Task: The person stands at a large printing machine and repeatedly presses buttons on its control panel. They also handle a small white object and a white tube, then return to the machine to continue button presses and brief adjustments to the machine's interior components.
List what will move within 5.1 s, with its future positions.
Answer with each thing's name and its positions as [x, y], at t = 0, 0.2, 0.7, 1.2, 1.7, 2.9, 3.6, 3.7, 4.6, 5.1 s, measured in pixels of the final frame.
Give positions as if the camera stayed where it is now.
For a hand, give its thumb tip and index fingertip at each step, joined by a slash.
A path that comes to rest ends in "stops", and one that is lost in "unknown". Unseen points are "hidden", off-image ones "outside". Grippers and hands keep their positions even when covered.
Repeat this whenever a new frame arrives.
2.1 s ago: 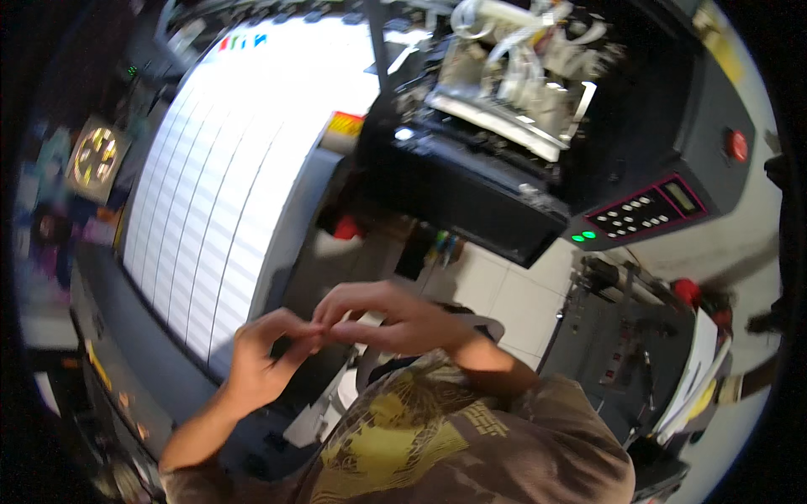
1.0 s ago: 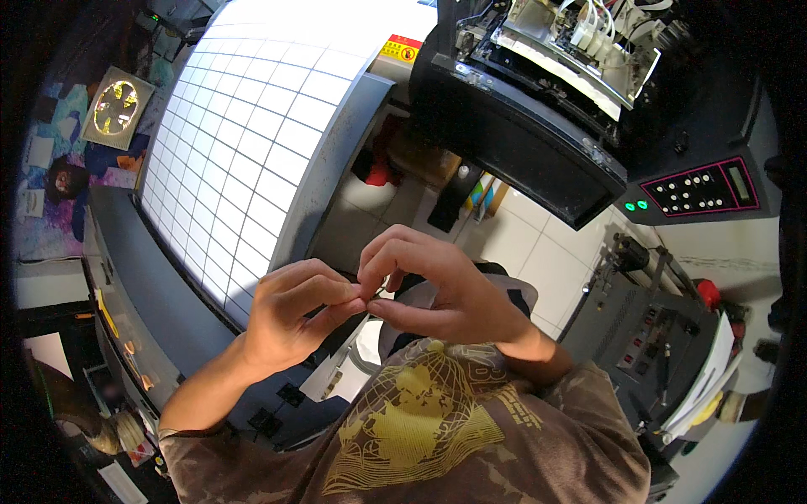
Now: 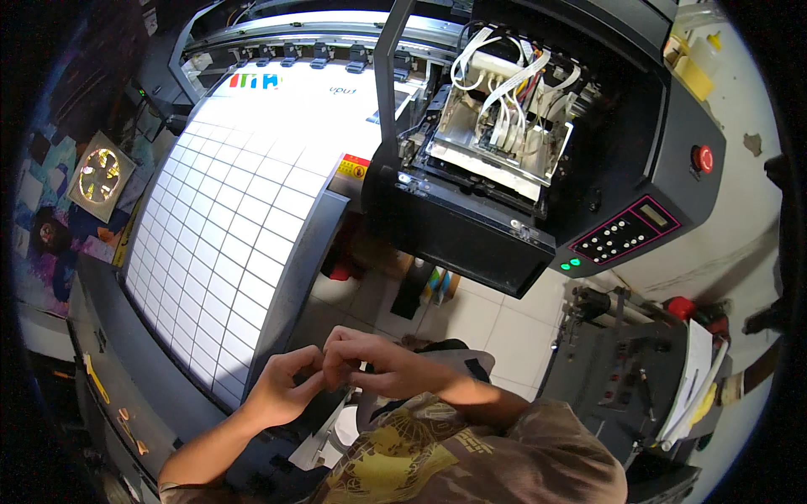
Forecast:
left hand: [327, 377]/[323, 378] [327, 374]/[323, 375] [322, 367]/[322, 370] [320, 359]/[321, 365] [314, 354]/[315, 362] [325, 364]/[322, 361] [324, 357]/[317, 359] [324, 357]/[317, 359] [324, 352]/[321, 362] [321, 349]/[318, 362]
right hand: [347, 380]/[336, 381] [346, 380]/[336, 382] [341, 372]/[331, 374] [336, 371]/[329, 378] [327, 369]/[324, 374] [343, 367]/[335, 372] [344, 363]/[333, 369] [343, 363]/[335, 370] [326, 362]/[327, 369] [320, 363]/[314, 371]

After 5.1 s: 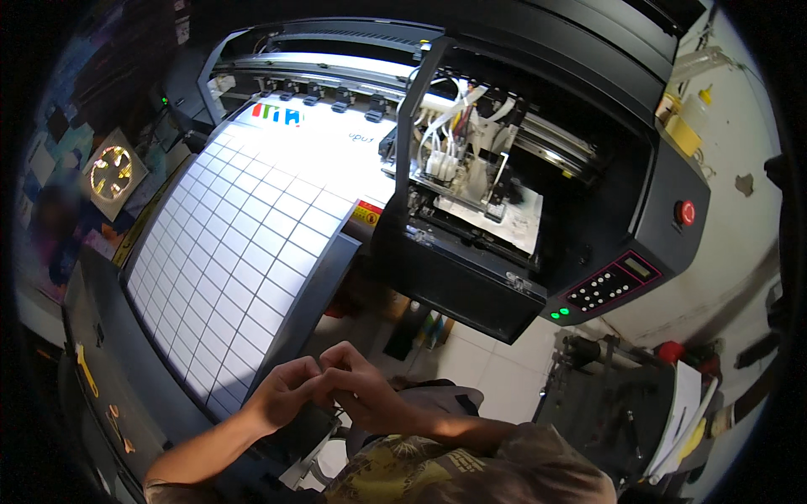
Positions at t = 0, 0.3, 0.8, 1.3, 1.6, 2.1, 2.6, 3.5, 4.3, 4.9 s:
left hand: [325, 375]/[321, 387] [322, 375]/[318, 388] [326, 383]/[322, 393] [326, 395]/[314, 384] [325, 401]/[307, 381] [324, 404]/[310, 378] [329, 414]/[318, 387] [324, 415]/[312, 381] [328, 419]/[320, 390] [324, 428]/[306, 381]
right hand: [325, 388]/[319, 394] [325, 384]/[320, 390] [335, 394]/[328, 403] [351, 378]/[340, 371] [339, 401]/[334, 389] [338, 407]/[344, 398] [341, 426]/[337, 404] [344, 410]/[346, 403] [339, 429]/[342, 411] [344, 414]/[352, 403]

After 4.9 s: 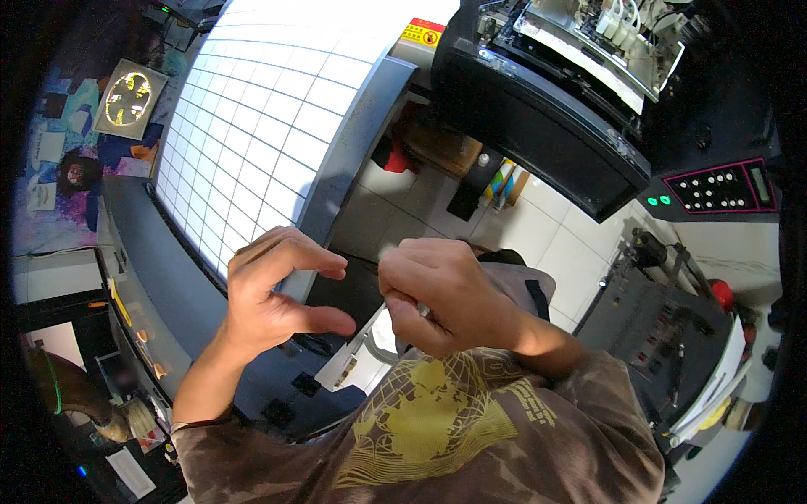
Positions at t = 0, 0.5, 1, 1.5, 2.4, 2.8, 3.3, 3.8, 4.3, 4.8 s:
left hand: [358, 335]/[334, 265] [337, 356]/[327, 262] [352, 281]/[345, 269] [349, 283]/[341, 275] [344, 291]/[332, 281] [348, 296]/[333, 289] [354, 294]/[336, 283] [351, 294]/[342, 285] [354, 292]/[343, 282] [357, 289]/[343, 281]
right hand: [389, 311]/[399, 296] [373, 318]/[387, 308] [375, 299]/[376, 264] [365, 293]/[364, 263] [366, 294]/[358, 277] [369, 302]/[357, 288] [373, 298]/[361, 301] [379, 301]/[370, 310] [376, 302]/[371, 313] [383, 303]/[371, 309]

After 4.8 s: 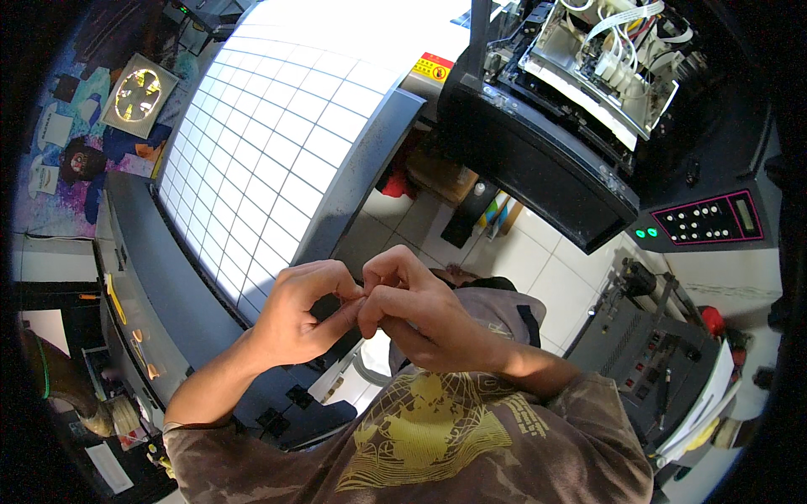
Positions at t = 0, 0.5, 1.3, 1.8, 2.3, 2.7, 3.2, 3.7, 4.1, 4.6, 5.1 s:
left hand: [359, 308]/[346, 300] [361, 310]/[347, 304] [370, 312]/[346, 300] [371, 323]/[345, 298] [360, 324]/[344, 296] [368, 323]/[346, 296] [370, 320]/[344, 294] [368, 329]/[348, 299] [368, 347]/[352, 299] [373, 324]/[357, 307] [372, 320]/[360, 311]
right hand: [383, 322]/[372, 327] [387, 326]/[376, 335] [384, 318]/[378, 295] [384, 322]/[386, 309] [383, 340]/[382, 326] [385, 335]/[383, 311] [391, 323]/[390, 308] [385, 333]/[383, 317] [394, 329]/[396, 316] [428, 315]/[421, 326] [488, 239]/[479, 269]

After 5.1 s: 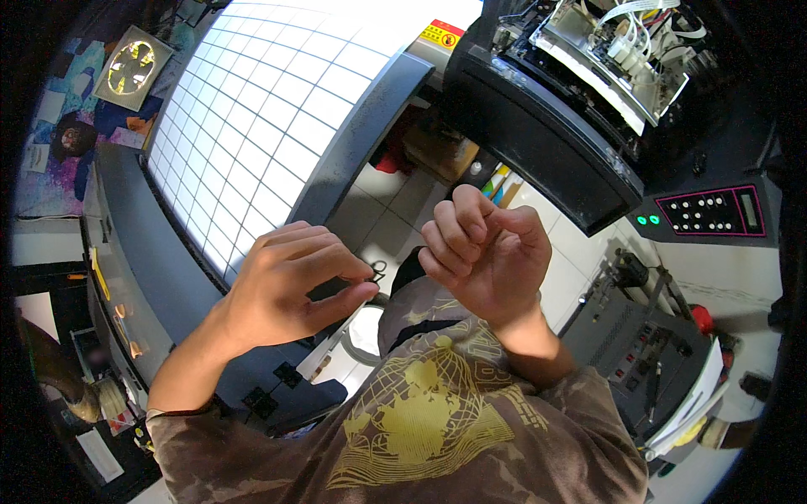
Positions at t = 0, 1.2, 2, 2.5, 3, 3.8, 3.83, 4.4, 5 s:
left hand: [371, 290]/[358, 279] [366, 285]/[353, 274] [363, 296]/[356, 263] [349, 277]/[349, 251] [348, 275]/[347, 253] [343, 264]/[345, 255] [342, 263]/[344, 252] [349, 262]/[345, 257] [333, 262]/[332, 246]
right hand: [502, 204]/[490, 236] [475, 237]/[453, 212] [405, 287]/[392, 223] [408, 295]/[395, 228] [414, 307]/[396, 237] [408, 329]/[376, 249] [408, 332]/[376, 248] [426, 323]/[382, 243] [382, 315]/[365, 242]

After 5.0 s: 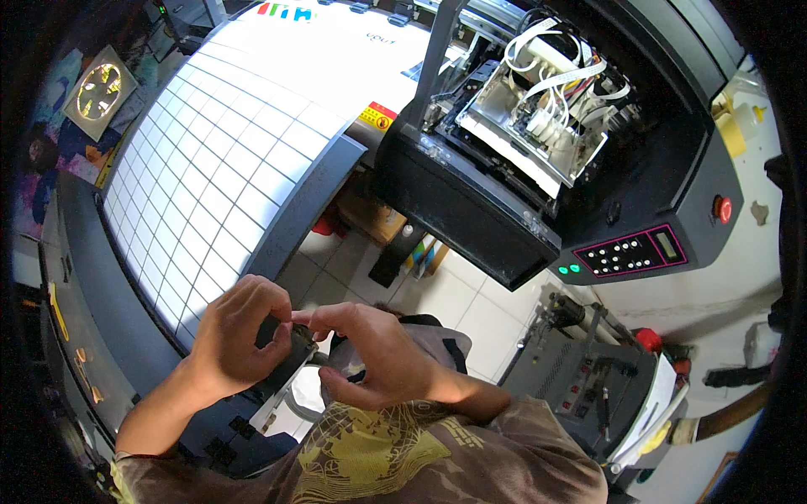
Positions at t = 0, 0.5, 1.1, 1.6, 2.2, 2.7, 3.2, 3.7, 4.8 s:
left hand: [280, 327]/[280, 315] [280, 329]/[276, 320] [281, 337]/[276, 326] [280, 342]/[278, 334] [296, 360]/[262, 353] [298, 356]/[265, 351] [294, 361]/[262, 351] [291, 350]/[268, 352] [321, 361]/[310, 352]
right hand: [325, 372]/[308, 312] [323, 388]/[304, 320] [345, 383]/[320, 318] [408, 277]/[382, 285] [637, 279]/[609, 295] [639, 267]/[613, 287] [635, 273]/[608, 289] [638, 270]/[612, 286] [422, 321]/[439, 299]

